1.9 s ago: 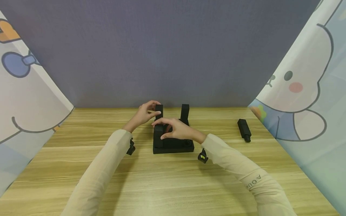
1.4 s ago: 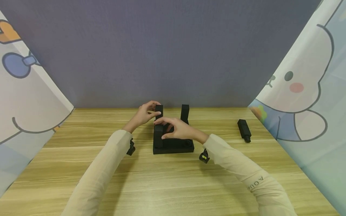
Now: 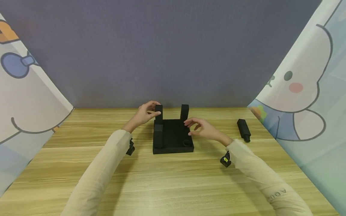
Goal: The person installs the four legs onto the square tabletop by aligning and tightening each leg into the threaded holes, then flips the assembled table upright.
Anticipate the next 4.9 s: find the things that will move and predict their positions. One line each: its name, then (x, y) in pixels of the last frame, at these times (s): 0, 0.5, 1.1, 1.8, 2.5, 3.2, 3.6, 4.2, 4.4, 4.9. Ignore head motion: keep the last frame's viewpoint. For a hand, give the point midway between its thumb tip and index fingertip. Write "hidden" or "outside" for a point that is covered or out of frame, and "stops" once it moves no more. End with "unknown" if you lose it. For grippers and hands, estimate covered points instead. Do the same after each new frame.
right hand: (186, 130) (200, 128) (217, 125) (232, 123) (243, 122) (245, 123) stops

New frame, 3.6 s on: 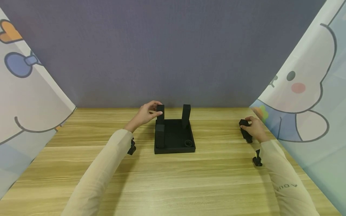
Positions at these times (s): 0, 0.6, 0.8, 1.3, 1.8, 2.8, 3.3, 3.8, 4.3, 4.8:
black square table leg: (246, 130) (246, 130) (246, 130) (246, 130) (247, 129) (247, 128) (246, 126) (242, 124) (234, 123) (226, 124)
right hand: (247, 123) (247, 123) (247, 123) (248, 123) (248, 122) (249, 120) (249, 117) (247, 117) (239, 117) (230, 119)

